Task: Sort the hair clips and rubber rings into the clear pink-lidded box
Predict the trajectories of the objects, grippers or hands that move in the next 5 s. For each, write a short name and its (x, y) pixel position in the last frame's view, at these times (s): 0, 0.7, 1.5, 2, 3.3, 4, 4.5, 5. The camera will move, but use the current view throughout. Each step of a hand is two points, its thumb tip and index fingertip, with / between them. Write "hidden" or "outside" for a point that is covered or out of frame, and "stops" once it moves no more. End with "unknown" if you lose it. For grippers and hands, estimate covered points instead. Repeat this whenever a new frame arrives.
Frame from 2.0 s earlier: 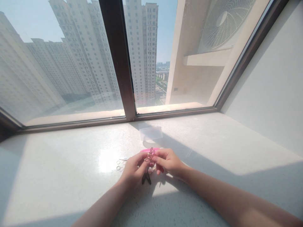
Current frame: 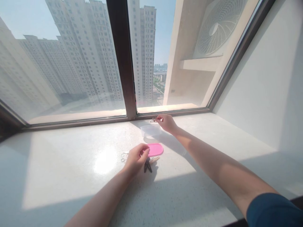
small dark decorated hair clip: (154, 120) (154, 133) hidden hidden (151, 135) stops
long beige hair clip: (154, 160) (154, 160) (154, 160) (155, 160) (159, 152) stops
long beige hair clip: hidden hidden hidden hidden (129, 152) (133, 151) (135, 152) (134, 146)
left hand: (148, 150)/(150, 151) (149, 150)/(150, 151) (141, 143)/(141, 143) (135, 140)/(136, 140) (132, 152)/(135, 154) (133, 150)/(137, 151) (134, 153)/(140, 150) (137, 148)/(140, 144)
right hand: (157, 120)/(157, 121) (157, 133)/(157, 137) (158, 137)/(154, 133) (156, 163)/(151, 159) (159, 155)/(159, 154) (160, 153)/(157, 151) (160, 152)/(160, 151) (161, 148)/(163, 150)

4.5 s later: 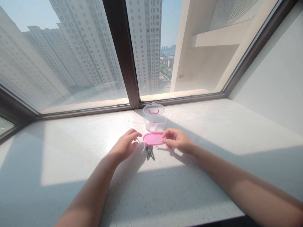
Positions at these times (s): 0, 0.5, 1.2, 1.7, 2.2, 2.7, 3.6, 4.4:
long beige hair clip: (160, 141) (163, 141) (163, 137) (162, 135) (162, 133) (159, 137) (160, 137) (158, 135)
long beige hair clip: (138, 140) (136, 134) (140, 131) (145, 135) (147, 135) (149, 136) stops
left hand: (137, 141)/(143, 138) (139, 136)/(143, 132) (144, 135)/(144, 135) (148, 139)/(148, 136) (151, 141)/(152, 138) (154, 140)/(155, 139) (156, 141)/(157, 140) (156, 141)/(158, 138)
right hand: (163, 141)/(164, 139) (164, 137)/(167, 139) (165, 137)/(166, 136) (163, 135)/(163, 133) (163, 135)/(163, 135) (158, 141)/(156, 141) (158, 145)/(155, 144) (159, 140)/(157, 146)

